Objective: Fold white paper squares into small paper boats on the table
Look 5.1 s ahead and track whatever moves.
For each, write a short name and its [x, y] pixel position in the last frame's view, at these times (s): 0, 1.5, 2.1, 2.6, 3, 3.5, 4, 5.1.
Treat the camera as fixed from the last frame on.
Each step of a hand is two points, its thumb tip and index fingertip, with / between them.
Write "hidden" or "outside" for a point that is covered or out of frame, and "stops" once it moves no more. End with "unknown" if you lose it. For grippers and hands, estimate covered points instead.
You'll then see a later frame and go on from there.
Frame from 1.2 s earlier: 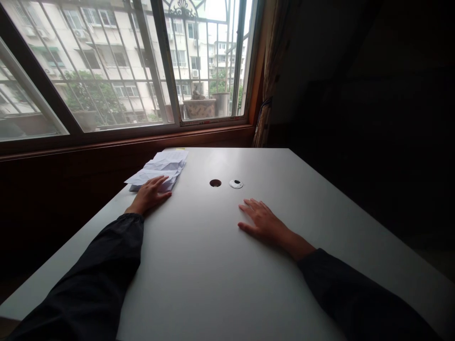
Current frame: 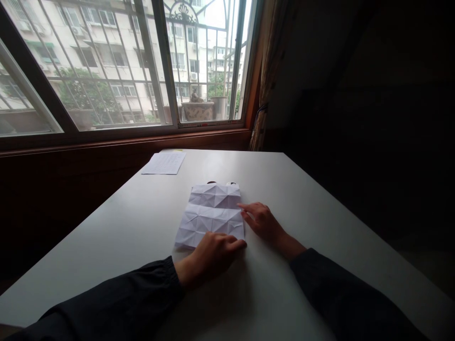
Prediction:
creased white paper square: [212, 216] [221, 224] [236, 214] [237, 218] [229, 222] [222, 224] [226, 222] [223, 221]
stack of creased white paper squares: [211, 220] [219, 228] [203, 194] [218, 181] [217, 190] stops
left hand: [234, 251]/[236, 253] [200, 203]/[204, 192] [201, 184]/[198, 176] [206, 180]/[201, 169] [206, 205]/[201, 192] [205, 208]/[201, 203] [199, 203]/[201, 204] [208, 218]/[208, 209]
right hand: [243, 213]/[237, 207] [243, 215]/[245, 200] [261, 204]/[263, 198] [261, 204]/[262, 199] [253, 206]/[255, 203] [248, 211]/[247, 207] [252, 213]/[251, 212] [248, 213]/[248, 199]

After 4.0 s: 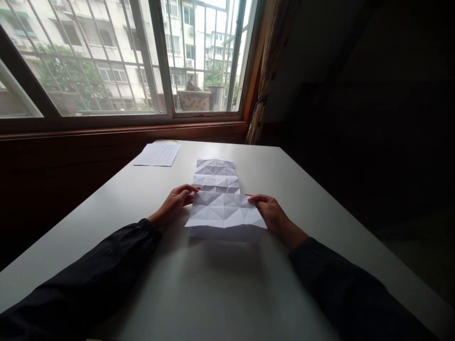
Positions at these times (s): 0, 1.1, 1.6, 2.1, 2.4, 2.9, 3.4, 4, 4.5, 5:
creased white paper square: [224, 210] [221, 209] [219, 215] [221, 219] [218, 222] [226, 220] [226, 219] [221, 222] [221, 221] [221, 218]
left hand: [195, 192]/[198, 193] [204, 207]/[205, 199] [205, 214]/[208, 201] [211, 229]/[221, 223] [215, 222]/[214, 222] [215, 222]/[215, 216] [215, 223]/[214, 218] [214, 222]/[216, 215] [215, 237]/[223, 218] unknown
right hand: [250, 202]/[249, 201] [245, 202]/[246, 188] [230, 234]/[221, 212] [231, 236]/[222, 215] [229, 240]/[218, 217] [235, 212]/[239, 195] [243, 205]/[240, 191] [232, 227]/[225, 225] [230, 241]/[226, 225] [236, 217]/[229, 210]

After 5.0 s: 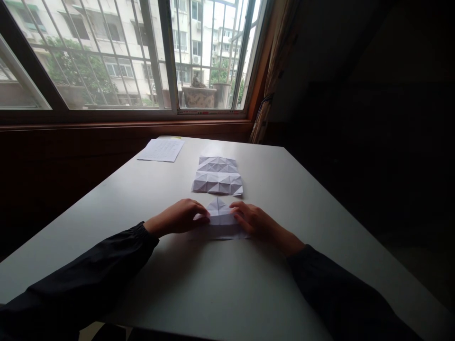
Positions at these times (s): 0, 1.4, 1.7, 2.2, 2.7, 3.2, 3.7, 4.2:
creased white paper square: [220, 217] [222, 216] [221, 216] [220, 220] [219, 221] [220, 204] stops
right hand: [236, 216]/[229, 209] [238, 222]/[231, 197] [239, 212]/[233, 206] [239, 219]/[229, 218] [234, 223]/[223, 219] [244, 214]/[237, 205] [241, 213]/[236, 202] [236, 215]/[230, 211]

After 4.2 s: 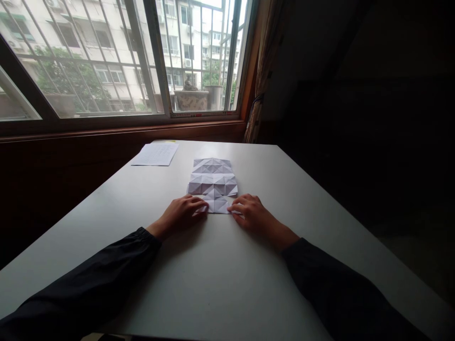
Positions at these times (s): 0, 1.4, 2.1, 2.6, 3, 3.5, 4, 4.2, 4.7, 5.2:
creased white paper square: [218, 203] [218, 202] [219, 204] [221, 209] [220, 213] [218, 211] [220, 210] [221, 210] [220, 215] [221, 215]
left hand: [205, 213]/[210, 206] [209, 206]/[212, 185] [206, 196]/[212, 193] [212, 205]/[215, 202] [212, 213]/[217, 216] [215, 223]/[217, 217] [221, 230]/[220, 216] [225, 225]/[219, 214] [214, 215]/[221, 211] [214, 225]/[221, 221]
right hand: [234, 214]/[227, 211] [228, 206]/[225, 192] [237, 198]/[227, 194] [234, 205]/[228, 203] [233, 212]/[222, 203] [224, 217]/[217, 213] [230, 214]/[228, 215] [229, 213]/[228, 215] [227, 219]/[224, 220] [233, 219]/[222, 218]

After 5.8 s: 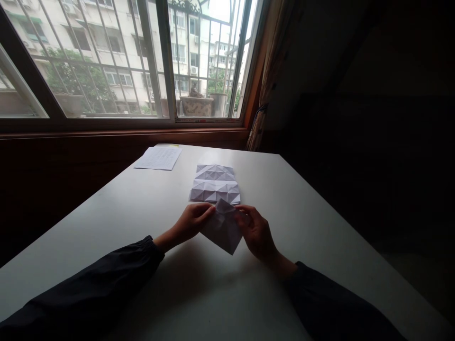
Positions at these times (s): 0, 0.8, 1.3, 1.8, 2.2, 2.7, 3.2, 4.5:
creased white paper square: [223, 225] [221, 242] [223, 238] [221, 241] [222, 241] [217, 230] [219, 228] [218, 224]
left hand: [215, 208]/[214, 218] [215, 222]/[216, 223] [214, 225]/[222, 223] [213, 223]/[216, 221] [212, 224]/[214, 225] [212, 221]/[206, 219] [210, 221]/[215, 211] [201, 226]/[206, 230]
right hand: [237, 217]/[236, 209] [225, 230]/[223, 222] [229, 224]/[225, 221] [227, 229]/[222, 223] [225, 231]/[220, 228] [230, 227]/[224, 214] [233, 226]/[227, 212] [238, 225]/[232, 229]

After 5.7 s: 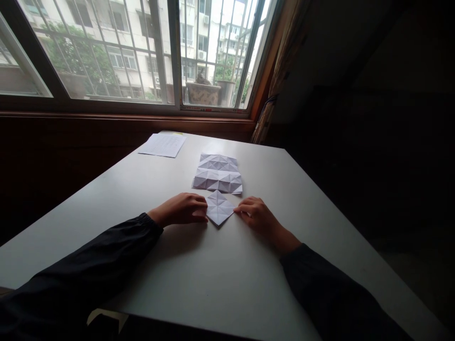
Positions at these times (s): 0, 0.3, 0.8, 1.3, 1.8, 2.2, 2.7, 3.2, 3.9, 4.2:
creased white paper square: [219, 208] [220, 208] [219, 204] [221, 204] [220, 211] [219, 215] [219, 215] [218, 206] [218, 220] [218, 219]
left hand: [208, 221]/[205, 216] [209, 221]/[210, 212] [210, 207]/[213, 206] [212, 207]/[215, 203] [205, 207]/[206, 205] [203, 208]/[205, 208] [205, 209]/[206, 208] [214, 209]/[215, 203] [208, 219]/[213, 217] [213, 222]/[215, 209]
right hand: [239, 210]/[234, 212] [238, 210]/[235, 214] [229, 220]/[227, 211] [237, 208]/[233, 207] [237, 210]/[232, 209] [238, 213]/[234, 213] [233, 213]/[233, 214] [224, 208]/[224, 210] [233, 225]/[224, 223] [228, 219]/[223, 217]

